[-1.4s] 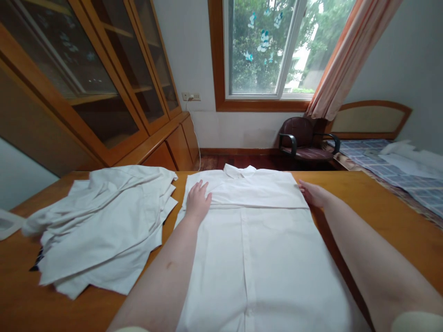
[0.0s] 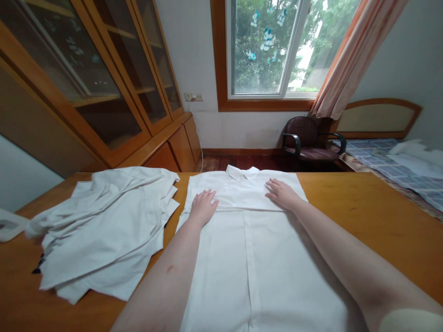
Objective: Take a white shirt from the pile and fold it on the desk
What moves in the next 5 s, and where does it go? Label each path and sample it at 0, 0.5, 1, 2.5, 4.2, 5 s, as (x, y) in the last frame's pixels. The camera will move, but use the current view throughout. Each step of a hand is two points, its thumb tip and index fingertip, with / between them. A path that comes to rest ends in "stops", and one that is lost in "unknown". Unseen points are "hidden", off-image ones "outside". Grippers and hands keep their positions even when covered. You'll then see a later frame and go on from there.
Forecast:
right hand: (268, 192)/(267, 184) (284, 184)/(285, 178) (277, 193)/(278, 183) (309, 200)/(309, 207) (304, 189)/(305, 195) (296, 176)/(301, 181)

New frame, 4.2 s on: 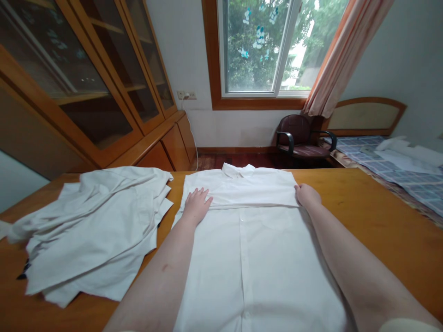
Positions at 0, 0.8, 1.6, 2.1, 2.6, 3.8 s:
left hand: (211, 197)/(208, 190) (210, 196)/(207, 190) (210, 197)/(207, 190) (210, 197)/(207, 190) (198, 196)/(192, 192) (190, 194)/(195, 192)
right hand: (296, 185)/(297, 191) (288, 173)/(293, 177) unknown

